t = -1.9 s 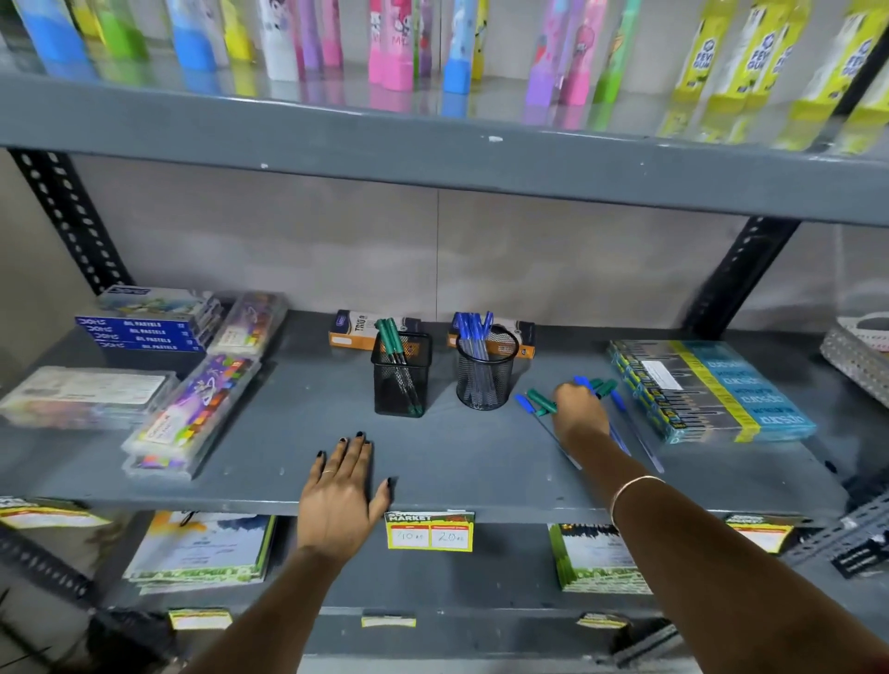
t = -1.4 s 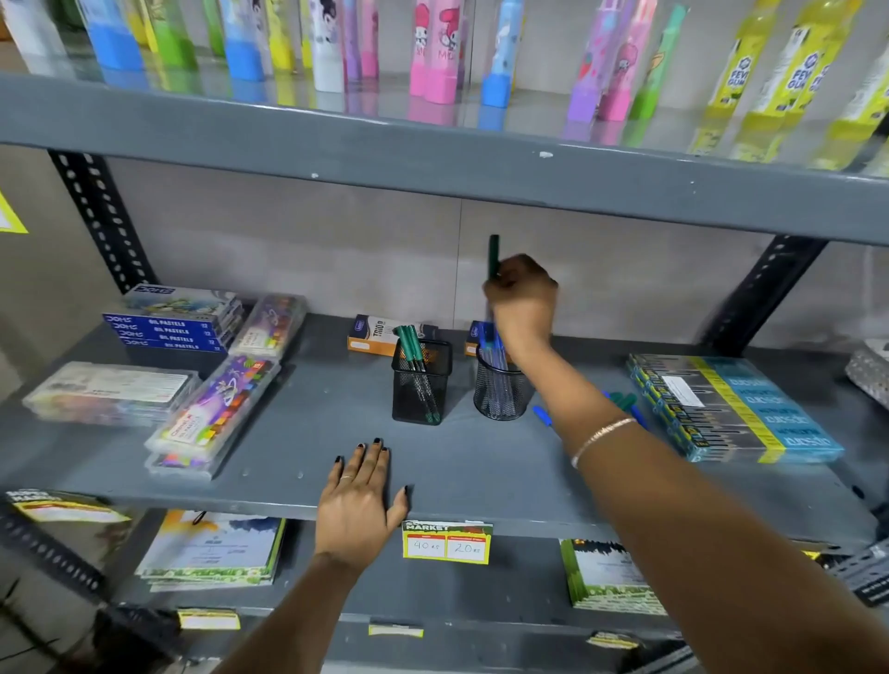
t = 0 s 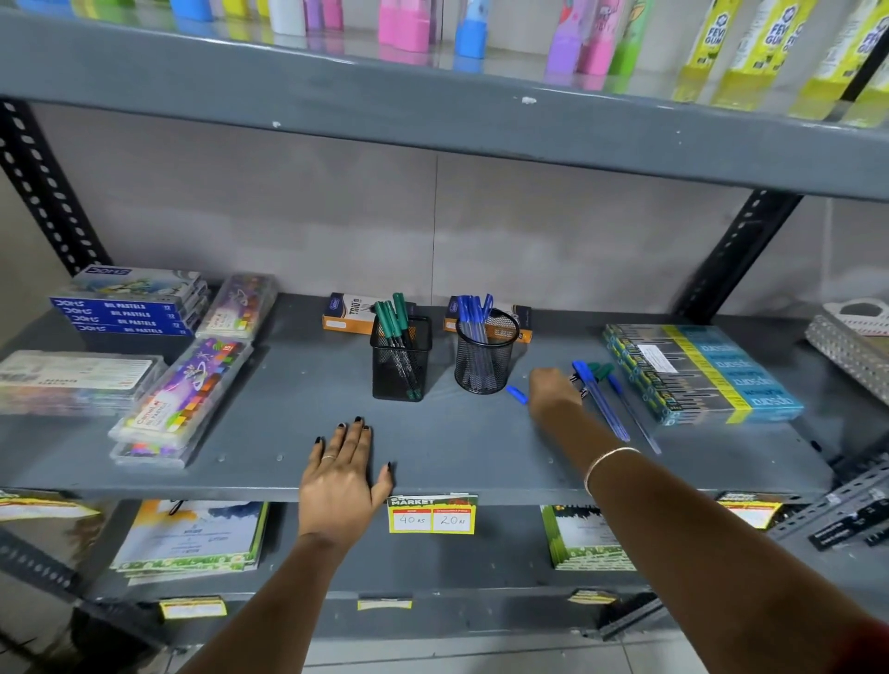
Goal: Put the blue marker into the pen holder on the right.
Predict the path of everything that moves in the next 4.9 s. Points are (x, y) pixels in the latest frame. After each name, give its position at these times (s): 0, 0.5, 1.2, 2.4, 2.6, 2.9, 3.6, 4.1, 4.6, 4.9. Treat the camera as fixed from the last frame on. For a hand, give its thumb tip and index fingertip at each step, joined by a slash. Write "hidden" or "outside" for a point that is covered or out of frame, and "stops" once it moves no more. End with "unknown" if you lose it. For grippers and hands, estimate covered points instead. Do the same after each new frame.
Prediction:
blue marker: (524, 400) (513, 274) hidden hidden hidden hidden hidden hidden hidden hidden
blue marker: (601, 400) (601, 400) (601, 400) (599, 397) (582, 321) (494, 300) hidden hidden hidden hidden
blue marker: (597, 407) (597, 407) (597, 407) (597, 407) (597, 407) (597, 407) (597, 407) (592, 374) (474, 323) (479, 325)
left hand: (382, 465)/(356, 449) (384, 465)/(356, 449) (378, 448)/(344, 447) (362, 461)/(336, 443) stops
right hand: (543, 396)/(541, 381) (512, 280)/(522, 271) (582, 330)/(583, 329) (603, 401)/(622, 387) (577, 327)/(588, 327) (500, 316)/(502, 306) (619, 361)/(619, 364) (597, 356)/(602, 354) (488, 320)/(487, 313) (497, 317)/(501, 303)

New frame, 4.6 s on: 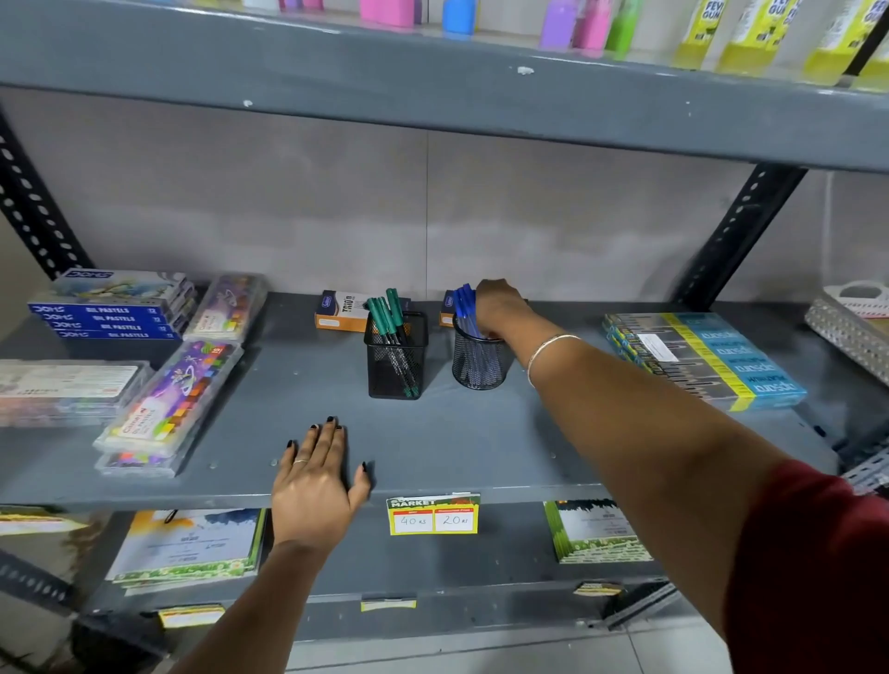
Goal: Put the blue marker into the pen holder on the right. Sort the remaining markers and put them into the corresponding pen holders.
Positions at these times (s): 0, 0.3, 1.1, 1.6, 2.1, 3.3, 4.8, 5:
blue marker: hidden hidden (624, 376) (614, 355) (488, 284) hidden hidden hidden
green marker: (583, 386) (583, 386) (583, 386) (583, 386) hidden (600, 335) hidden hidden
green marker: (560, 379) (560, 379) (560, 379) (560, 379) (560, 379) (560, 379) (545, 380) (543, 394)
right hand: (486, 314)/(484, 306) (494, 310)/(498, 296) (628, 376)/(630, 367) (631, 355)/(635, 351) (495, 290)/(501, 280) (592, 338)/(602, 336) (567, 365)/(572, 358) (557, 383)/(568, 370)

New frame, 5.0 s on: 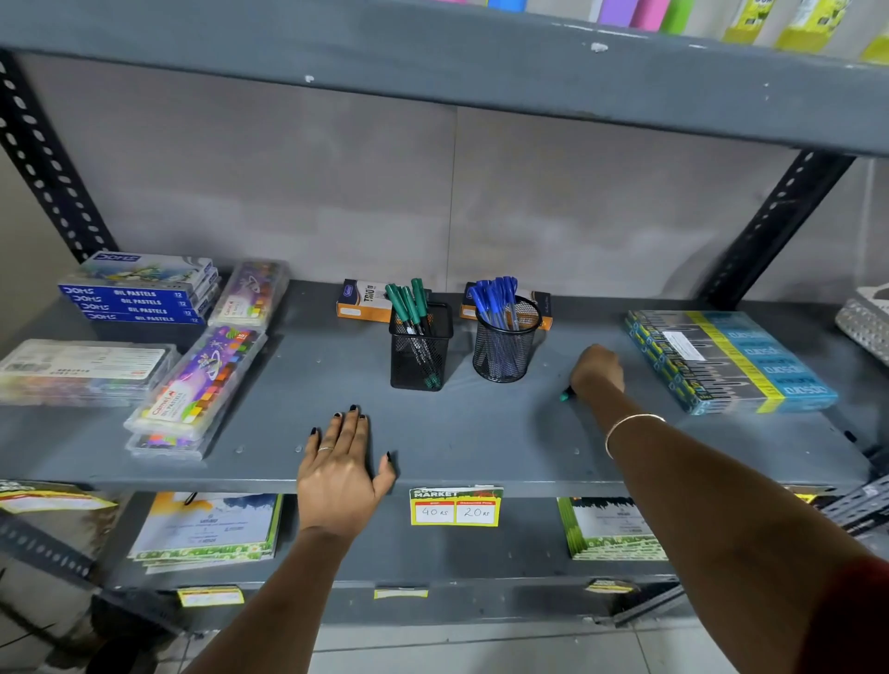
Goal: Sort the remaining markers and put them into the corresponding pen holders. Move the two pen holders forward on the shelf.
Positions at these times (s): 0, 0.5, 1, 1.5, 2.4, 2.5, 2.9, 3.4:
green marker: (572, 389) (510, 214) (409, 290) (411, 313) hidden hidden hidden hidden
round black mesh pen holder: (506, 342) (506, 342) (506, 342) (506, 342) (506, 342) (506, 342) (509, 339) (525, 365)
left hand: (383, 456)/(354, 439) (385, 454)/(353, 437) (382, 455)/(353, 439) (384, 456)/(354, 441) (391, 441)/(354, 419) (400, 415)/(345, 384) (455, 364)/(380, 332) (451, 381)/(401, 366)
right hand: (580, 379)/(591, 366) (505, 250)/(504, 239) (430, 301)/(428, 294) (427, 306)/(423, 305) (522, 304)/(538, 298) (518, 325)/(545, 315) (476, 356)/(531, 329) (493, 379)/(540, 349)

